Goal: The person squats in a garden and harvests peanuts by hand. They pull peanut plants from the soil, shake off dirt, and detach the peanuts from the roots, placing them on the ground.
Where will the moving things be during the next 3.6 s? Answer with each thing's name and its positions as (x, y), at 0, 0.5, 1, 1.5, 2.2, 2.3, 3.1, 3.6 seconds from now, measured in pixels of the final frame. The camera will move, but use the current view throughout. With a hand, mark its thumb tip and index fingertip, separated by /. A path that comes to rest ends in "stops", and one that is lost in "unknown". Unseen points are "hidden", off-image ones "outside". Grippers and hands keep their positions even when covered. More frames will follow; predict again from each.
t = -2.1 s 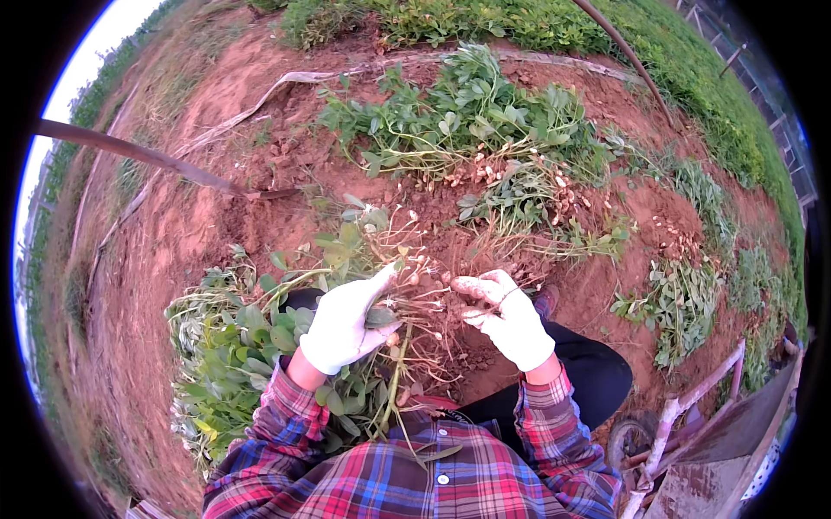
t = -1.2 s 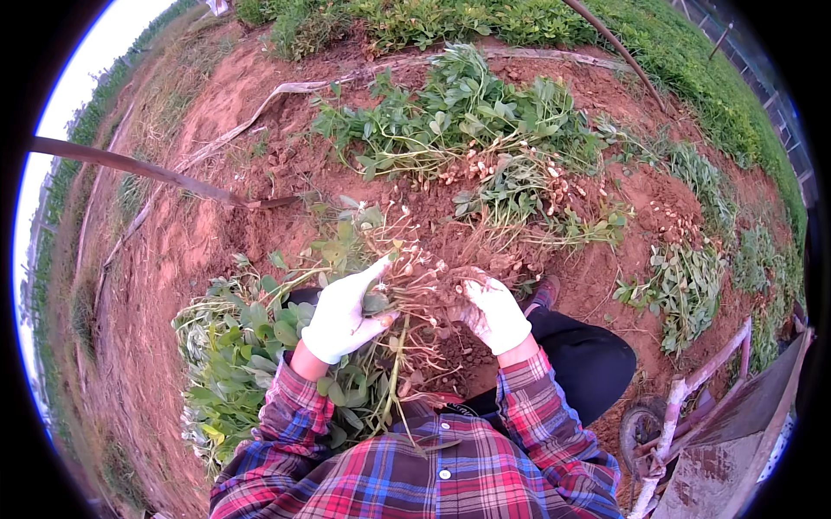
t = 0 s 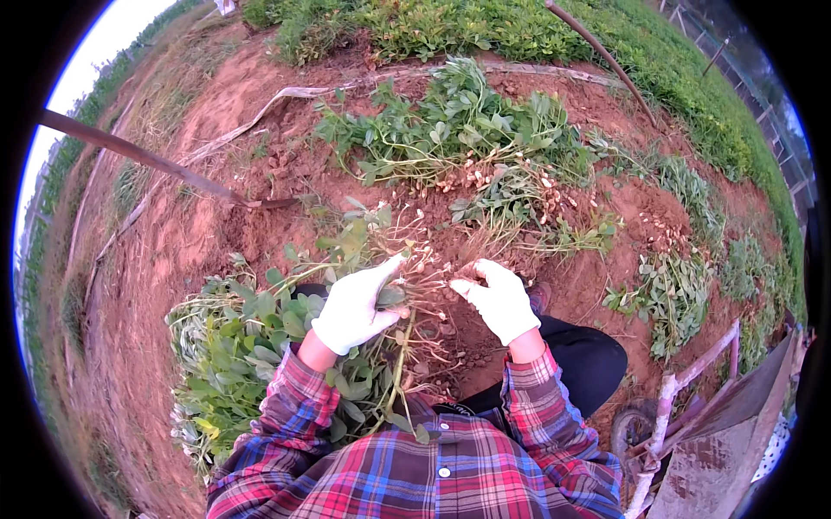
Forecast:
left hand: (403, 314)/(399, 256) (404, 314)/(401, 259) (404, 314)/(403, 259) (405, 312)/(401, 258) (403, 316)/(397, 259) (403, 316)/(397, 259) (388, 311)/(381, 253) (380, 306)/(375, 252)
right hand: (453, 283)/(466, 273) (452, 296)/(475, 294) (449, 295)/(470, 293) (449, 290)/(471, 292) (456, 284)/(473, 264) (454, 287)/(469, 267) (652, 331)/(646, 316) (752, 442)/(764, 435)

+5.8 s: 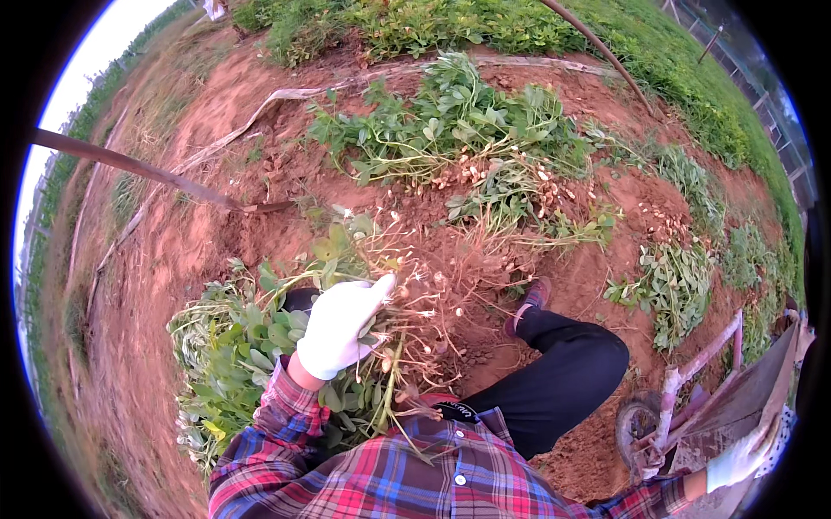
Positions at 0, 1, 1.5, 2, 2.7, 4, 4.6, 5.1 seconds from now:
large leafy peanut plant with long roots: (373, 318) (380, 318) (365, 316) (330, 313) stops
left hand: (380, 330)/(393, 278) (383, 339)/(402, 303) (371, 306)/(370, 259) (312, 288)/(309, 263) (307, 294)/(308, 278) (315, 297)/(311, 277) (319, 298)/(315, 274) (321, 297)/(319, 272)
right hand: (765, 427)/(779, 413) (483, 277)/(471, 272) (756, 410)/(762, 393) (749, 416)/(760, 398) (413, 294)/(414, 261) (460, 268)/(464, 242) (392, 273)/(383, 257) (383, 267)/(374, 259)

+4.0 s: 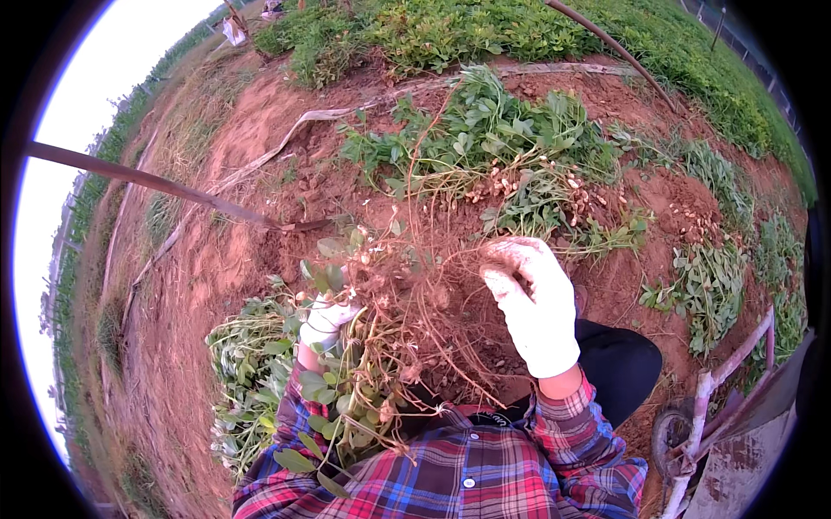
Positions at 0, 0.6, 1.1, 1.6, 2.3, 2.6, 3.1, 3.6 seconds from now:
large leafy peanut plant with long roots: (366, 331) (370, 332) (369, 328) (380, 319) (367, 332) stops
left hand: (354, 312)/(350, 294) (357, 313)/(353, 291) (359, 312)/(357, 288) (360, 310)/(359, 284) (357, 325)/(357, 293) (357, 329)/(361, 295) (351, 333)/(361, 296) (340, 331)/(360, 308)
right hand: (487, 279)/(491, 254) (425, 287)/(417, 272) (417, 281)/(408, 273) (521, 235)/(509, 226) (656, 363)/(655, 347) (478, 313)/(467, 289) (415, 316)/(411, 299) (426, 319)/(419, 295)

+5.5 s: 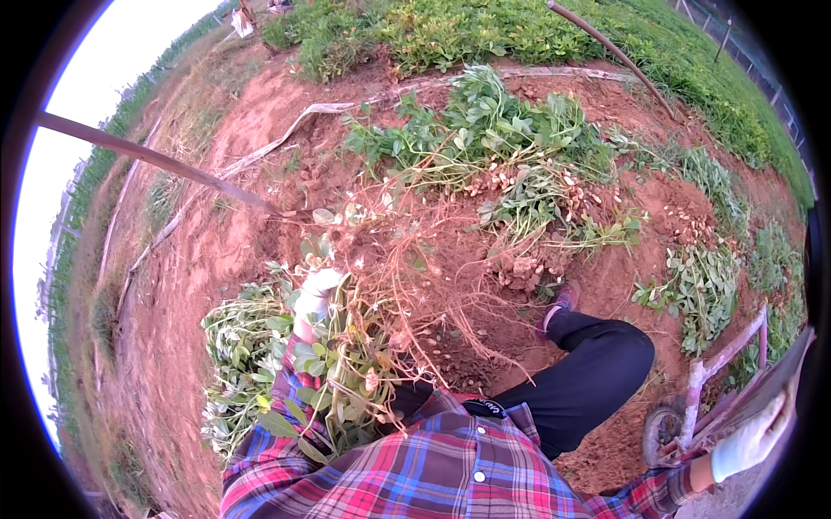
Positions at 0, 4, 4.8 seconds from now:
large leafy peanut plant with long roots: (353, 322) hidden (202, 337)

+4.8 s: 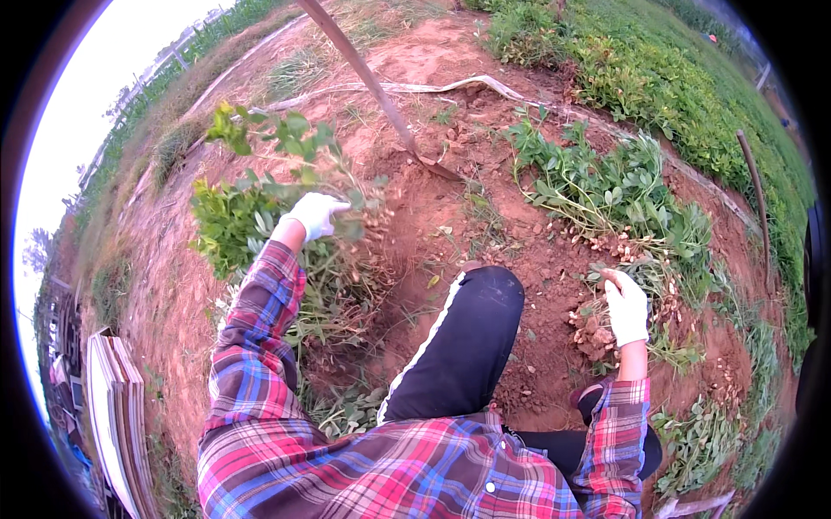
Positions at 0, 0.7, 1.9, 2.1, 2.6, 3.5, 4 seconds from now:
small peanut plant with pale leaves: (636, 282) (636, 282) (636, 282) (636, 282) (636, 282) (636, 287) (629, 227)
left hand: (334, 218)/(357, 196) (574, 355)/(575, 346) (608, 319)/(602, 298) (609, 317)/(603, 300) (612, 326)/(604, 307) (645, 287)/(644, 288) (641, 216)/(650, 219)
right hand: (611, 286)/(607, 275) (671, 351)/(677, 355) (699, 375)/(704, 367) (698, 372)/(703, 364) (691, 371)/(696, 363) (683, 362)/(691, 355) (683, 356)/(685, 354)

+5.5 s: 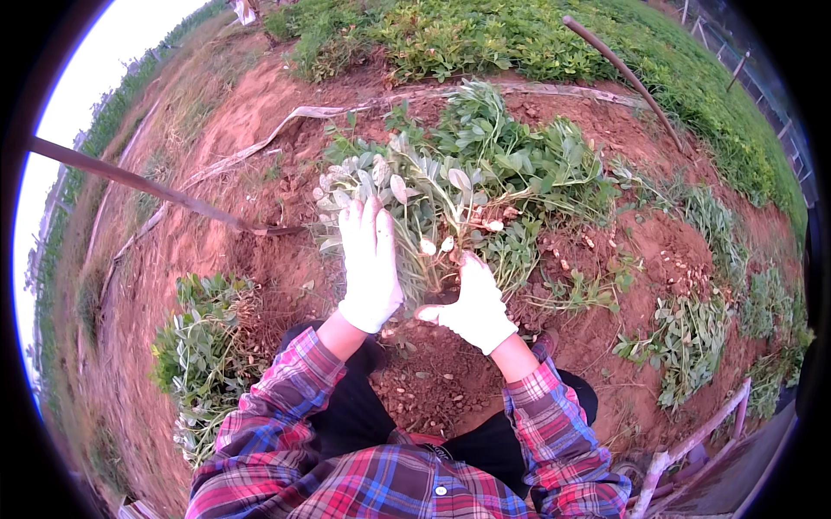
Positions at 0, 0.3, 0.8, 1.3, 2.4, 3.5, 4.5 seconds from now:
small peanut plant with pale leaves: (422, 221) (432, 226) (452, 228) (417, 225) (423, 237) (414, 239) (428, 235)
left hand: (392, 251)/(384, 211) (405, 251)/(373, 198) (444, 286)/(441, 268) (422, 241)/(424, 230) (422, 246)/(426, 234) (407, 237)/(415, 235) (443, 258)/(448, 242)
right hand: (421, 310)/(466, 249) (444, 276)/(456, 262) (459, 266)/(459, 257) (529, 218)/(503, 219) (443, 281)/(446, 272) unknown

